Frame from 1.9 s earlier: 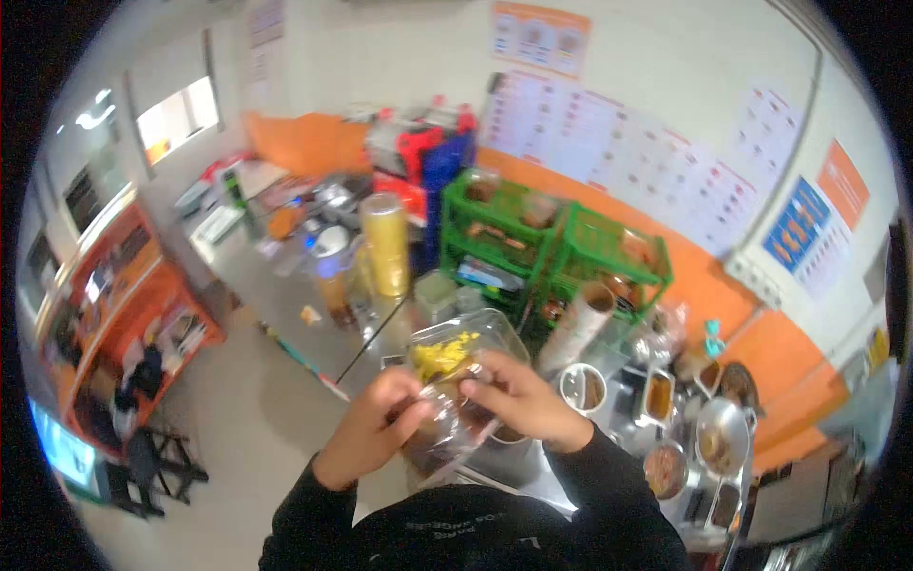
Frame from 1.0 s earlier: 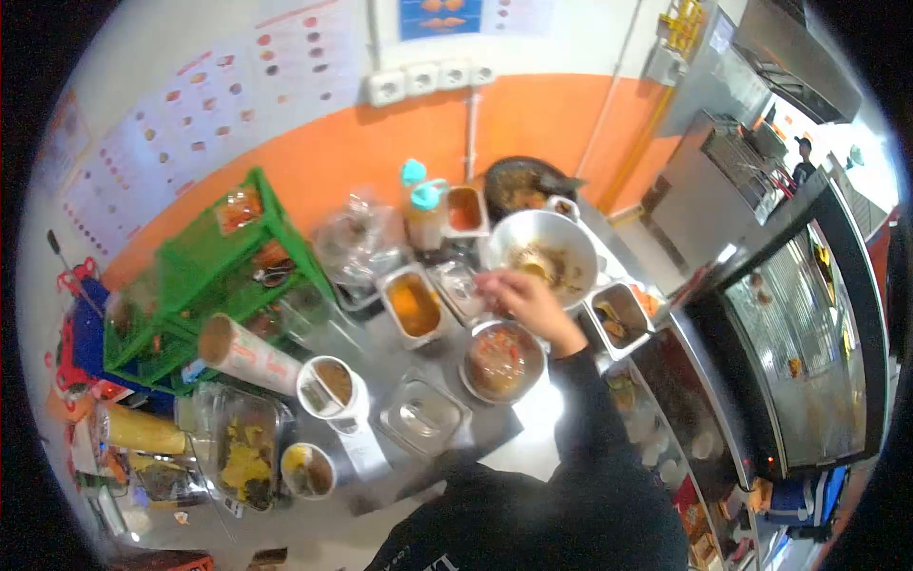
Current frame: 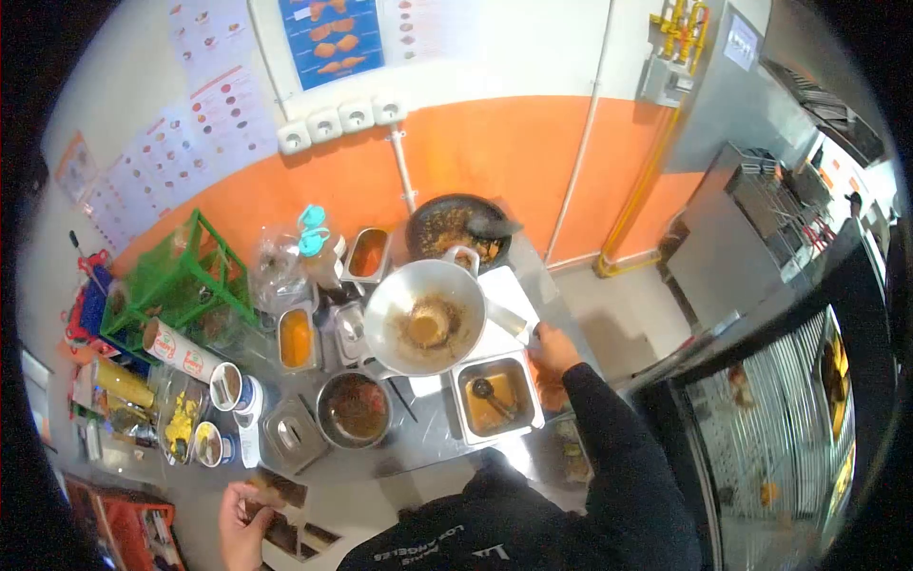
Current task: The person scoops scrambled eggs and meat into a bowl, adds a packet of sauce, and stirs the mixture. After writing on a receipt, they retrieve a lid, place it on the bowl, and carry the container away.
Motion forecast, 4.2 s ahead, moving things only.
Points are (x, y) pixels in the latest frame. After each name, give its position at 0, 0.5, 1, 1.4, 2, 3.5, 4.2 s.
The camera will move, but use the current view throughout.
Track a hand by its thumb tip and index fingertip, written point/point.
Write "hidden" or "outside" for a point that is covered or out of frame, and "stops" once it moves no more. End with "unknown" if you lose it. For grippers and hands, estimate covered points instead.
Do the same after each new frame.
clear packet of brown sauce: (280, 490) (532, 352) (582, 328) (526, 304) stops
clear packet of brown sauce: (278, 534) (517, 415) (569, 339) (537, 334) (496, 326) stops
long kitchen knife: (509, 323) (587, 327) (628, 295) (568, 311) (537, 308) (513, 309) (511, 305)
left hand: (271, 511)/(256, 493) (497, 364)/(488, 331) (576, 307)/(575, 304) (509, 310)/(506, 297) (529, 351)/(511, 325) (524, 339)/(512, 323) (525, 340)/(511, 324)
right hand: (529, 346)/(540, 334) (607, 363)/(614, 350) (633, 343)/(641, 337) (597, 348)/(597, 343) (573, 343)/(574, 336) (547, 340)/(551, 333) (546, 340)/(549, 334)

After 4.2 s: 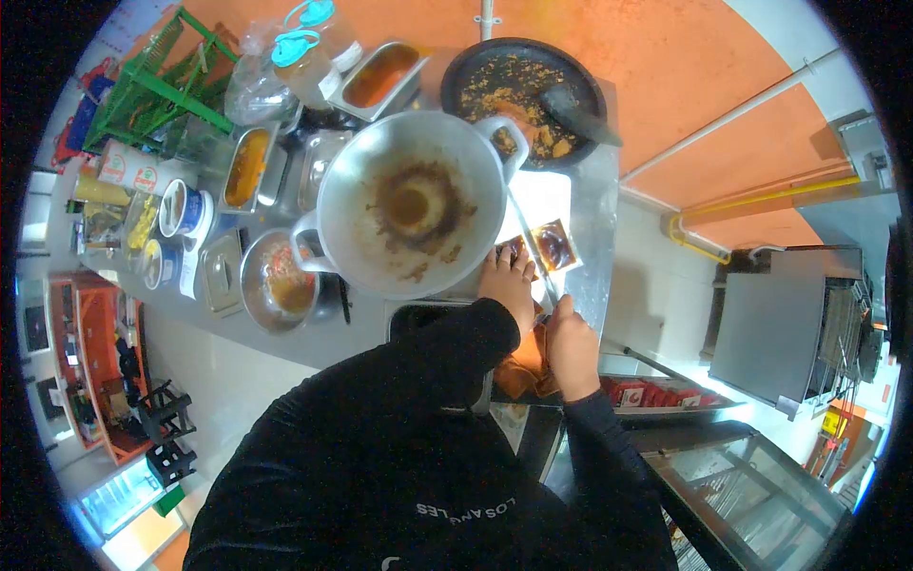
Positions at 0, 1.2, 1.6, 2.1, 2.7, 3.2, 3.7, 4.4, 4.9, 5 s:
clear packet of brown sauce: (553, 246) (554, 246) (551, 246) (555, 247) (546, 237) (569, 264) (607, 391) (626, 455) (605, 490) (610, 494)
clear packet of brown sauce: (514, 253) (516, 253) (514, 252) (516, 251) (507, 243) (536, 296) (578, 382) (593, 440) (580, 482) (580, 489)
long kitchen knife: (534, 254) (538, 270) (539, 275) (554, 323) (577, 283) (590, 308) stops
left hand: (530, 297)/(527, 262) (525, 290)/(524, 256) (528, 294)/(525, 261) (531, 298)/(525, 264) (526, 270)/(515, 240) (542, 269)/(539, 259) (591, 359)/(591, 344) (618, 429)/(604, 420) (592, 467)/(580, 461) (592, 468)/(583, 463)
right hand: (554, 317)/(563, 312) (562, 339)/(572, 335) (564, 348)/(572, 344) (572, 393)/(581, 389) (576, 326)/(594, 303) (591, 301)/(614, 275) (611, 354)/(606, 349) (629, 416)/(623, 418) (632, 464)/(616, 461) (644, 468)/(622, 464)

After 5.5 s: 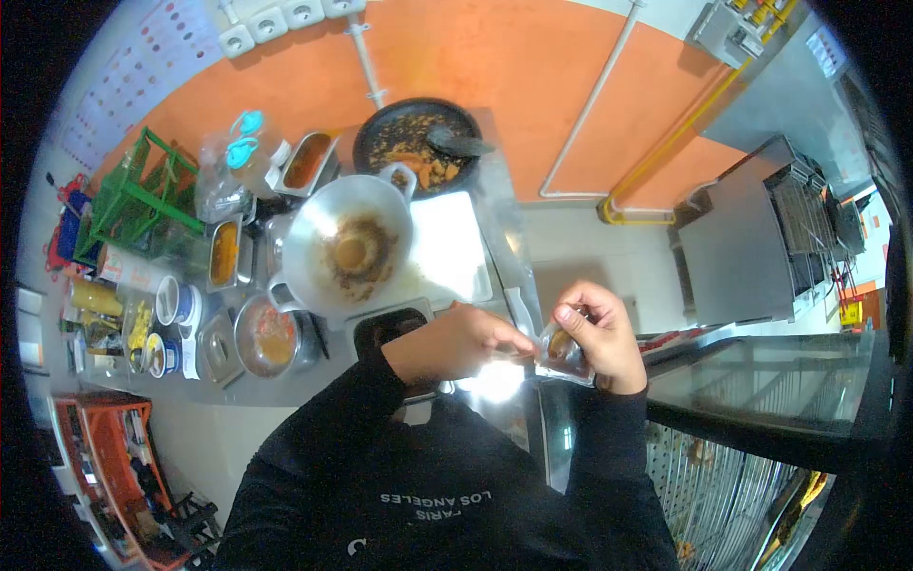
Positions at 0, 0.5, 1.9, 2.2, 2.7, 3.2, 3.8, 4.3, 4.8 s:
clear packet of brown sauce: (566, 351) (594, 324) (223, 449) (176, 357) (159, 305) (158, 305) (156, 303) (150, 337) (163, 390)
clear packet of brown sauce: (511, 357) (518, 370) (222, 455) hidden hidden hidden hidden hidden hidden
white paper bowl of meat: (170, 301) (170, 301) (170, 301) (170, 301) (170, 301) (170, 301) (168, 298) (162, 334) (171, 391)
left hand: (517, 362)/(521, 354) (518, 361)/(513, 359) (199, 461)/(197, 440) (158, 471)/(154, 456) (138, 435)/(137, 428) (138, 407)/(136, 397) (169, 441)/(172, 442) (172, 439)/(177, 440) (152, 373)/(161, 363)
right hand: (556, 309)/(557, 316) (600, 286)/(599, 296) (219, 441)/(222, 438) (170, 346)/(174, 344) (156, 294)/(158, 286) (158, 302)/(156, 292) (160, 321)/(154, 281) (152, 351)/(140, 313) (159, 406)/(153, 376)

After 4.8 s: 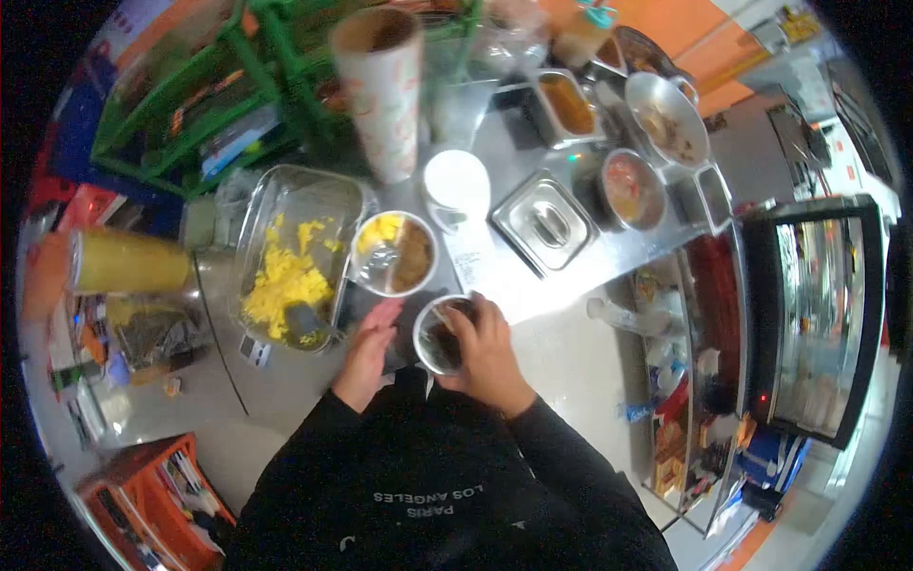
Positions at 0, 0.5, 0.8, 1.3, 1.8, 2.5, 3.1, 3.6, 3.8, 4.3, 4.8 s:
clear packet of brown sauce: (442, 340) (427, 326) stops
white paper bowl of meat: (451, 335) (432, 319) stops
printed paper receipt: (472, 266) (472, 266) (472, 266) (476, 262) (500, 281) stops
black pen: hidden hidden (663, 212) (681, 250) (565, 259) (525, 271) (532, 272) (546, 271) stops
left hand: (386, 325)/(393, 301) (393, 405)/(397, 402) (427, 436)/(422, 435) (536, 304)/(506, 281) (536, 326)/(514, 301) (524, 327)/(509, 303) stops
right hand: (445, 373)/(452, 309) (617, 252)/(635, 250) (665, 212)/(664, 207) (679, 271)/(678, 272) (559, 274)/(559, 271) (501, 286)/(504, 280) (508, 284)/(509, 277) (519, 278)/(522, 272) (515, 281)/(517, 275) (521, 274)/(525, 270) (519, 275)/(524, 271)

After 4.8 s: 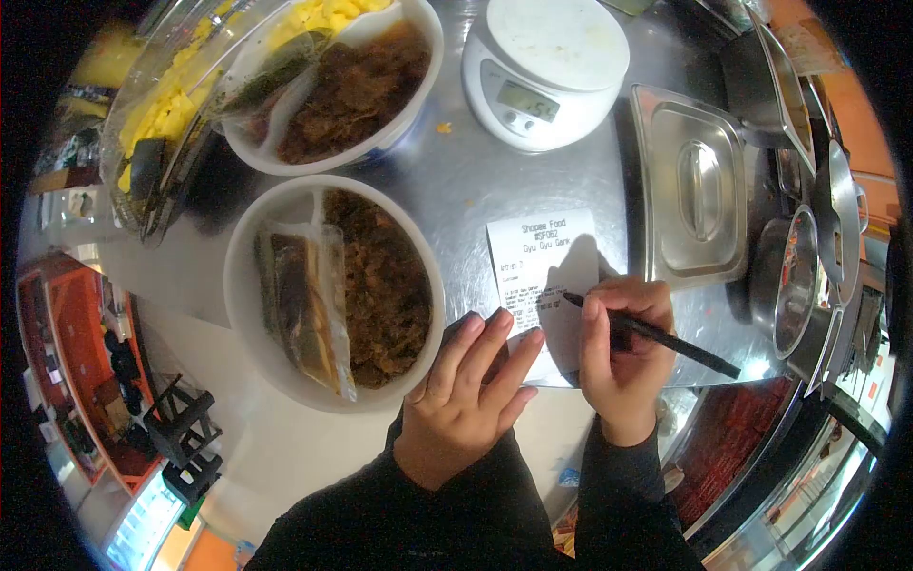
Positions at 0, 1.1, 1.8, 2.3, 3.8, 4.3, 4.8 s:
black pen: (651, 334) (644, 335) (641, 342) (643, 350) (644, 352) (625, 369) (626, 373)
left hand: (530, 388)/(531, 342) (524, 386)/(536, 349) (526, 379)/(534, 361) (526, 383)/(532, 362) (517, 385)/(532, 374) stops
right hand: (587, 303)/(602, 302) (577, 310)/(595, 304) (572, 317)/(590, 314) (563, 330)/(583, 322) (567, 331)/(588, 323) (553, 354)/(578, 342) (557, 353)/(578, 344)

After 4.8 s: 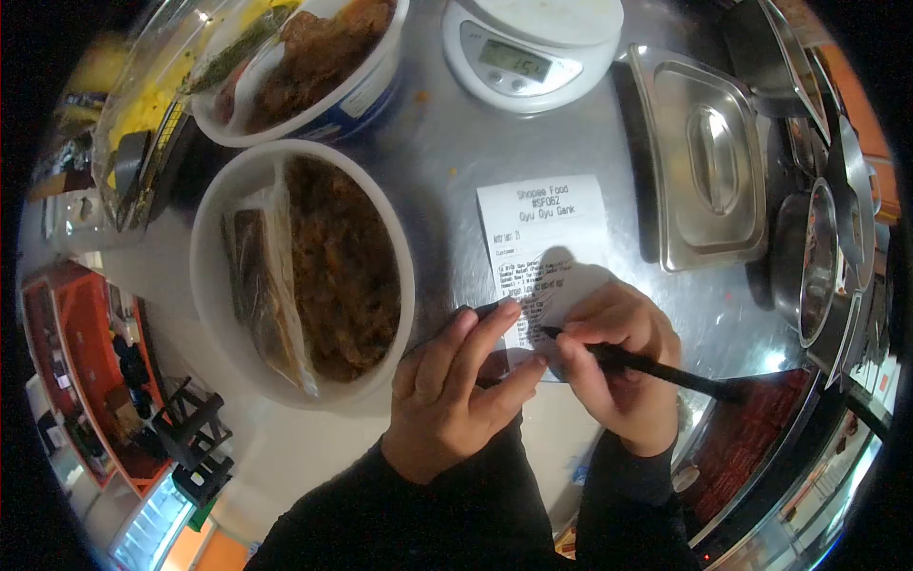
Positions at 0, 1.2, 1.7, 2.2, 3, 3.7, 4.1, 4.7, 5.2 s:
black pen: (642, 364) (642, 373) (652, 286) (658, 172) hidden hidden hidden hidden hidden
left hand: (519, 391)/(531, 364) (515, 387)/(528, 364) (531, 405)/(533, 363) (543, 409)/(533, 348) (502, 501)/(506, 458) (591, 439)/(589, 432) (630, 388)/(652, 372) (629, 394)/(650, 386) (620, 394)/(639, 386)
right hand: (562, 342)/(585, 330) (566, 350)/(582, 344) (589, 300)/(599, 297) (612, 254)/(633, 239) (492, 550)/(479, 541) (605, 478)/(608, 483) (608, 477)/(617, 484) (651, 455)/(656, 455) (653, 453)/(657, 453)

